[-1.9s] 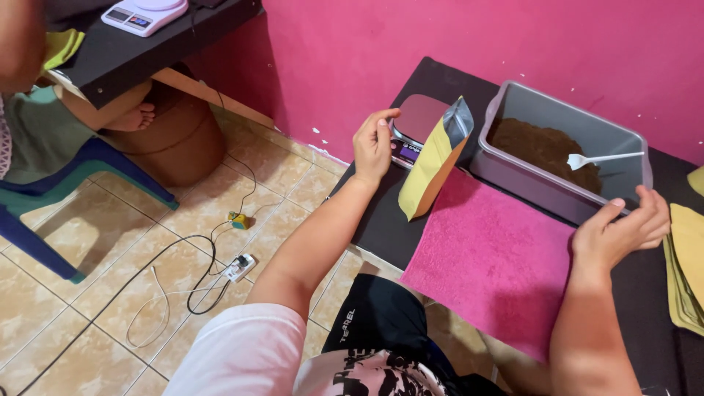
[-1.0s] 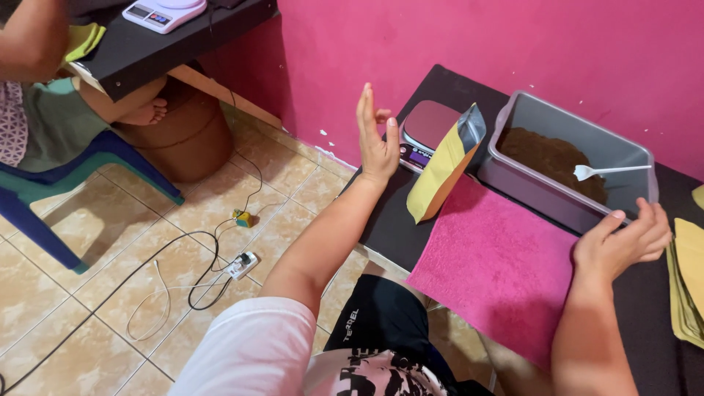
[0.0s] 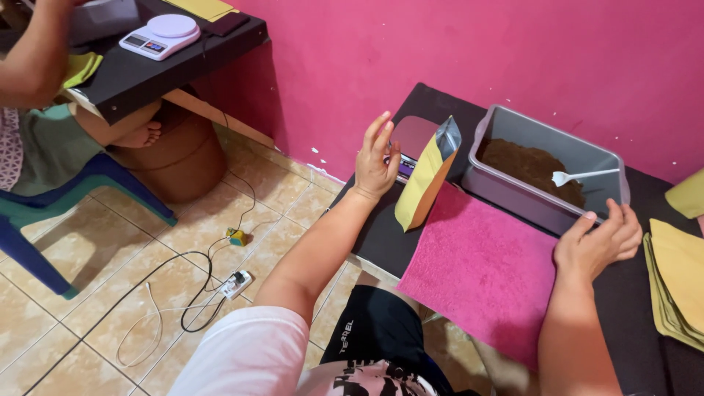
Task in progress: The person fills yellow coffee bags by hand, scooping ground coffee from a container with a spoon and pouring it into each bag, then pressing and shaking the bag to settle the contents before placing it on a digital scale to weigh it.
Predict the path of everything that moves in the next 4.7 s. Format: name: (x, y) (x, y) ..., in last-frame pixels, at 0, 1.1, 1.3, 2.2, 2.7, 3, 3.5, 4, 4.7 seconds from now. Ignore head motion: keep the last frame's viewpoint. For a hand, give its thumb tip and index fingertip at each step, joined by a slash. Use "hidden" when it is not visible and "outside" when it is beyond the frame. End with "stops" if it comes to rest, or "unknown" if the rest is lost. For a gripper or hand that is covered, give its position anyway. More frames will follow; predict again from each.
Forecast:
left hand: (395, 144)/(391, 122) (396, 155)/(407, 123) (402, 156)/(408, 124) (402, 153)/(406, 128) (401, 152)/(403, 132) (401, 152)/(402, 133) (401, 153)/(404, 135) (399, 150)/(401, 135) (409, 156)/(417, 141)

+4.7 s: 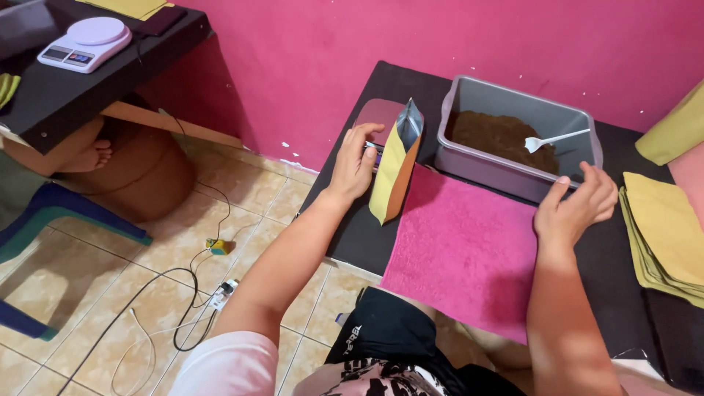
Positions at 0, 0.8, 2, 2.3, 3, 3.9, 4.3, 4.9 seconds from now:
left hand: (374, 147)/(381, 127) (380, 152)/(385, 130) (381, 147)/(383, 131) (382, 147)/(383, 132) (381, 147)/(384, 133) (372, 139)/(380, 130) (370, 138)/(379, 134) (375, 136)/(378, 147)

